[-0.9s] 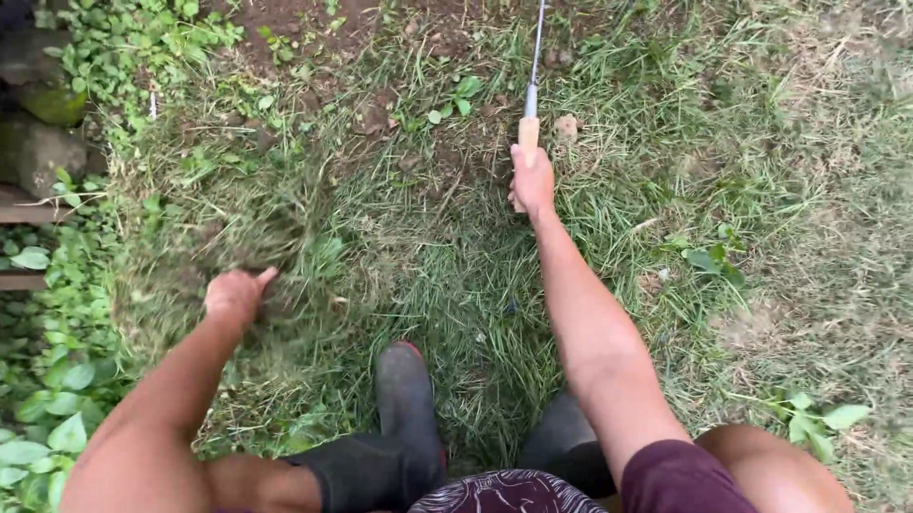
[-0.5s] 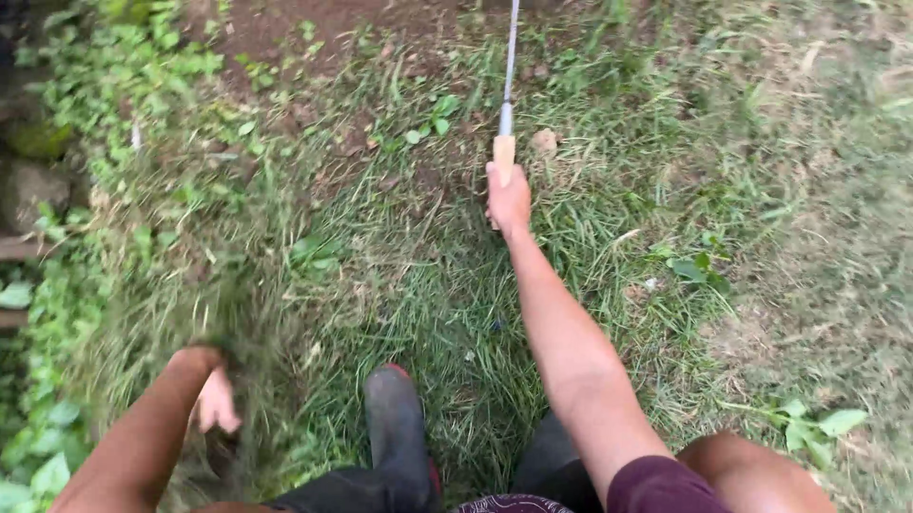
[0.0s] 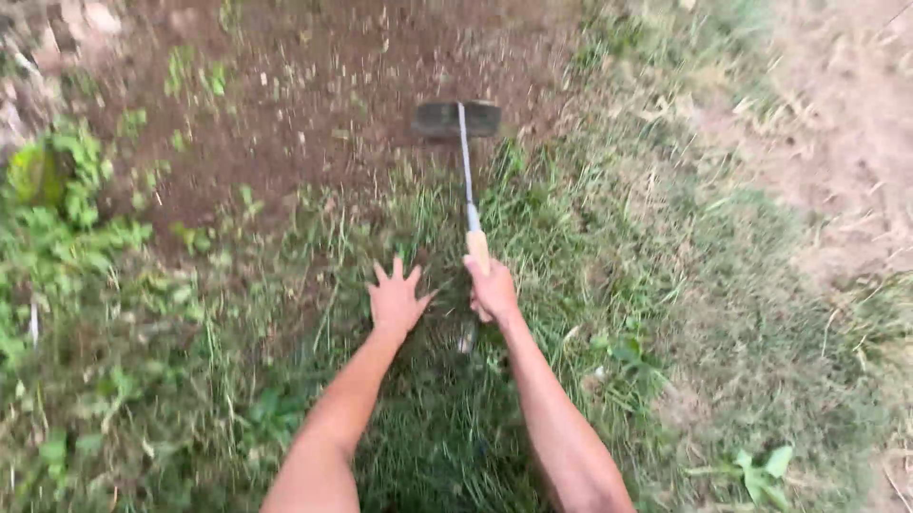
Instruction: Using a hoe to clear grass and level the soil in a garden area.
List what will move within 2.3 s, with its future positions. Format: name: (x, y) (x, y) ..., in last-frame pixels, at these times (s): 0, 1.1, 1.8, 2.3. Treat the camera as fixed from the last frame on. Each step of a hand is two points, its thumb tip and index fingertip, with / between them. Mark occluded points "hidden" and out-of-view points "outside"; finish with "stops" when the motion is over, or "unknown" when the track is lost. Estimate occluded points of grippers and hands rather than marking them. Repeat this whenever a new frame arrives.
hand hoe with wooden handle: (471, 207) (495, 236) (505, 240) (532, 208)
small white wrapper scrap: (465, 341) (465, 341) (465, 341) (484, 274)
left hand: (434, 295)/(416, 262) (457, 329)/(454, 275) (249, 391)/(254, 381) (480, 303)/(484, 298)
right hand: (466, 261)/(468, 274) (497, 272)/(505, 266) (504, 262)/(508, 276) (526, 227)/(523, 247)

